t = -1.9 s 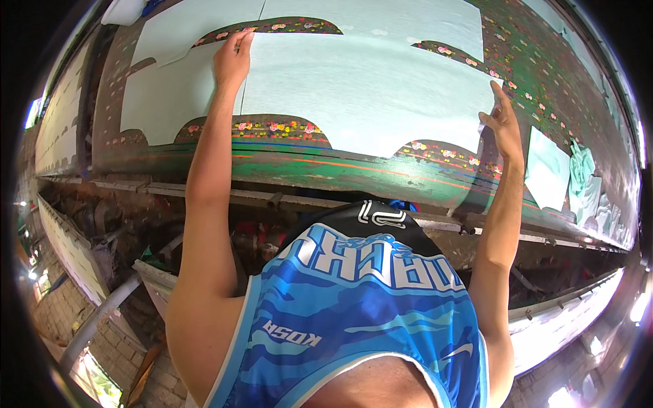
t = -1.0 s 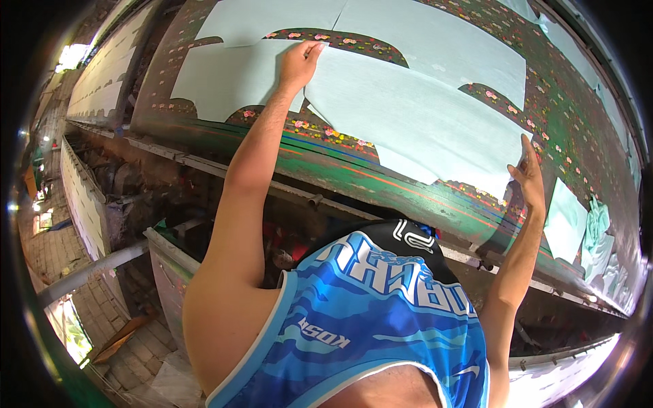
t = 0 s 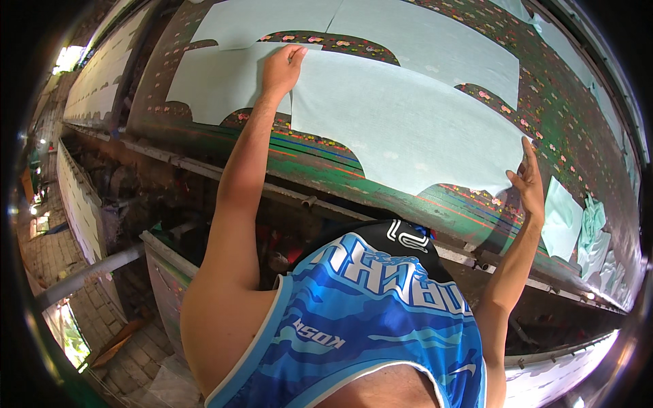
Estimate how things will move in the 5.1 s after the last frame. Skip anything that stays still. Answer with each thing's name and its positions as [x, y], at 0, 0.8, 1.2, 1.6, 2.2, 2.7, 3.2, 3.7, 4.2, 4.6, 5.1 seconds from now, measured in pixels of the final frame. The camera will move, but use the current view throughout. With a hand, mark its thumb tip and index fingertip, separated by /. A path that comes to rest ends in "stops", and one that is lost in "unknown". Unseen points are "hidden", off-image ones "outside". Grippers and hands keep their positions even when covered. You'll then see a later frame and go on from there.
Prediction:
mint green fabric panel: [403, 120] [412, 117] [417, 120] stops
left hand: [304, 49]/[301, 49] [320, 42]/[316, 40] [337, 57]/[338, 47] [355, 72]/[341, 48] [507, 163]/[515, 139] [429, 116]/[426, 85] [345, 75]/[324, 54] [461, 162]/[467, 132] [554, 235]/[562, 221] [558, 230]/[570, 211] [556, 227]/[567, 207]
right hand: [509, 173]/[525, 140] [508, 159]/[519, 127] [505, 161]/[515, 129] [504, 164]/[512, 128] [509, 183]/[527, 145] [475, 137]/[484, 119] [476, 132]/[502, 124] [493, 213]/[496, 190] [560, 216]/[560, 213] [572, 222]/[582, 217] [582, 230]/[591, 216]

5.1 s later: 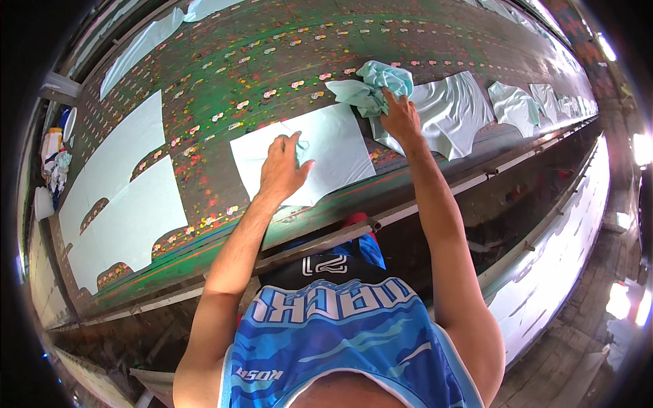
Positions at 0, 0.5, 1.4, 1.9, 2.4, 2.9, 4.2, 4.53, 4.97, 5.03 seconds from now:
mint green fabric panel: [311, 153] [301, 153] [301, 159] [307, 155] [303, 157] [285, 162] [454, 140] [444, 147] [475, 162] [474, 171]
crumpled mint green cloth bunch: [375, 88] [380, 96] [449, 70] [483, 92] stops
mint green fabric panel: [449, 114] [449, 114] [460, 112] [467, 112] stops
left hand: [309, 163]/[298, 134] [333, 140]/[326, 130] [329, 140]/[326, 134] [306, 138]/[283, 135] [270, 146]/[264, 153] [185, 190]/[184, 174] [376, 124]/[377, 119] [387, 138]/[392, 129] [485, 176]/[482, 173] [487, 178]/[483, 175]
right hand: [388, 114]/[385, 89] [401, 104]/[397, 83] [471, 80]/[472, 67] [396, 108]/[394, 97] [336, 114]/[338, 109] [333, 110]/[338, 110] [518, 118]/[515, 116] [482, 130]/[483, 121] [480, 143]/[469, 134] [490, 144]/[481, 137]

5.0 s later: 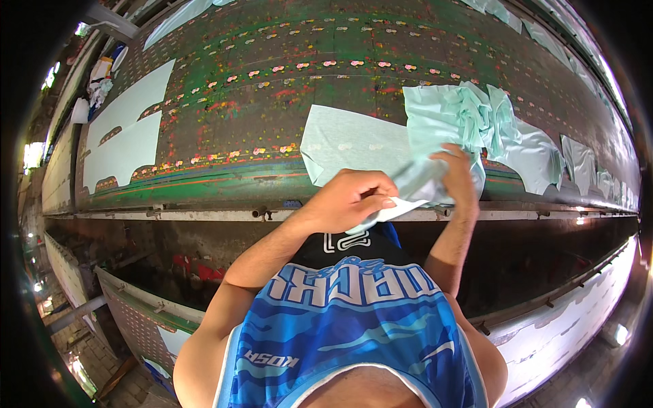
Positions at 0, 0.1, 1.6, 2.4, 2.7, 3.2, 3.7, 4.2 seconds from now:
mint green fabric panel: [413, 189] [409, 199] [223, 144] [234, 132] [235, 131] [229, 130] [229, 131] [221, 120]
left hand: [387, 200]/[385, 196] [375, 200]/[374, 196] [159, 119]/[160, 120] [165, 109]/[165, 109] [167, 110]/[166, 109] [190, 131]/[192, 119] [245, 120]/[240, 97] [308, 116]/[310, 90]
right hand: [449, 174]/[434, 158] [467, 181]/[456, 167] [299, 105]/[302, 89] [306, 99]/[311, 75] [309, 98]/[314, 76] [315, 111]/[314, 76] [308, 117]/[307, 76] [309, 138]/[311, 98]

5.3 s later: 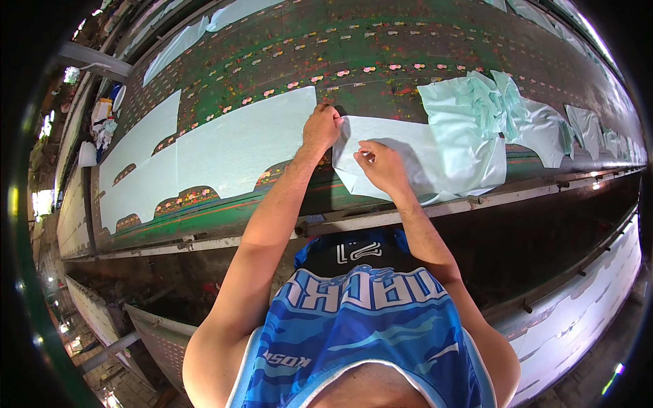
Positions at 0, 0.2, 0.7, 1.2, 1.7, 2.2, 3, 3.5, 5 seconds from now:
mint green fabric panel: [413, 158] [415, 159] [420, 166] [332, 152] [220, 136] [221, 98] [226, 89] [234, 87] [236, 75]
left hand: [340, 120]/[334, 119] [345, 123]/[340, 121] [365, 155]/[373, 131] [283, 219]/[294, 203] [173, 140]/[175, 143] [180, 97]/[180, 100] [182, 90]/[180, 92] [204, 88]/[194, 80] [271, 87]/[259, 86]
right hand: [356, 155]/[361, 145] [352, 156]/[363, 141] [332, 159]/[327, 138] [446, 45]/[426, 27] [340, 75]/[340, 63] [320, 63]/[314, 39] [315, 51]/[313, 33] [320, 56]/[312, 34] [374, 119]/[378, 102]

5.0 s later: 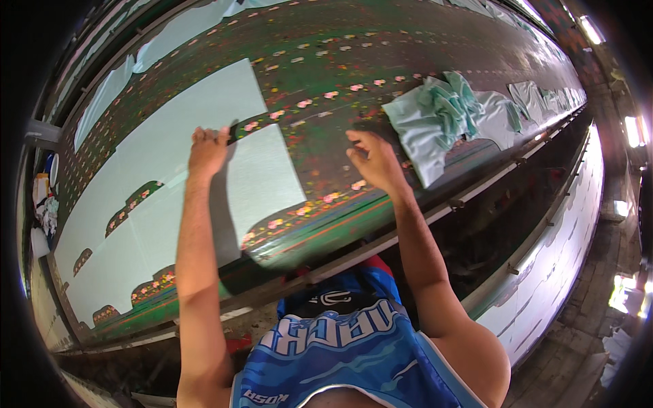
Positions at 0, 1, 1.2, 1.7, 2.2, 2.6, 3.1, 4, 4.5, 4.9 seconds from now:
crumpled mint green cloth bunch: [452, 105] [455, 99] [458, 101] [465, 100] [468, 95] [467, 96] [478, 100] [521, 104] stops
mint green fabric panel: [418, 133] [418, 133] [423, 123] [419, 127] [431, 123] [428, 127] [421, 131] [478, 169] [496, 138] [520, 128]
mint green fabric panel: [497, 117] [497, 117] [497, 117] [497, 117] [497, 117] [497, 117] [500, 123] [505, 142] stops
left hand: [227, 130]/[209, 129] [432, 159]/[428, 152] [446, 140]/[441, 130] [427, 131]/[426, 123] [455, 123]/[447, 109] [453, 117]/[449, 107] [439, 128]/[436, 123] [551, 176]/[527, 186] [434, 144]/[451, 167] [468, 154]/[463, 155]
right hand: [353, 152]/[354, 133] [452, 113]/[445, 99] [458, 111]/[450, 100] [465, 113]/[455, 103] [463, 119]/[446, 108] [459, 118]/[448, 112] [476, 111]/[472, 108] [450, 116]/[448, 110] [534, 107]/[532, 95] [557, 97]/[555, 91]

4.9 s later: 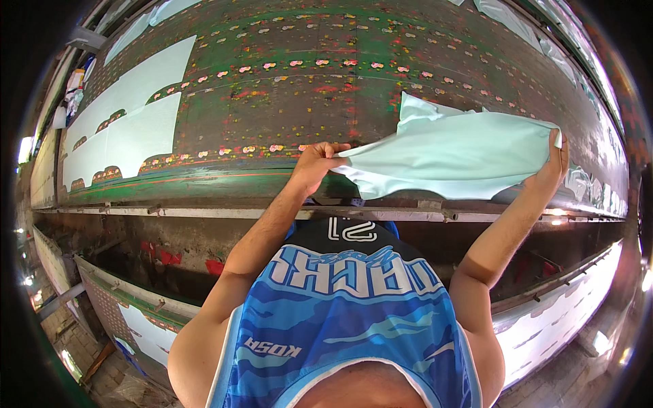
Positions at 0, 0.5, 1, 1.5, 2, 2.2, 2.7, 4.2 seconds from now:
mint green fabric panel: [449, 155] [428, 147] [409, 139] [401, 149] [380, 154] [380, 147] [328, 150] [252, 116]
left hand: [347, 162]/[332, 159] [319, 123]/[318, 118] [313, 117]/[316, 113] [280, 131]/[284, 122] [232, 131]/[233, 125] [224, 128]/[226, 121] [193, 155]/[199, 150] [182, 89]/[181, 90]
right hand: [549, 132]/[551, 124] [541, 141]/[541, 138] [505, 145]/[505, 135] [501, 154]/[489, 135] [507, 168]/[505, 156] [511, 168]/[504, 155] [528, 163]/[531, 155] [359, 98]/[365, 75]

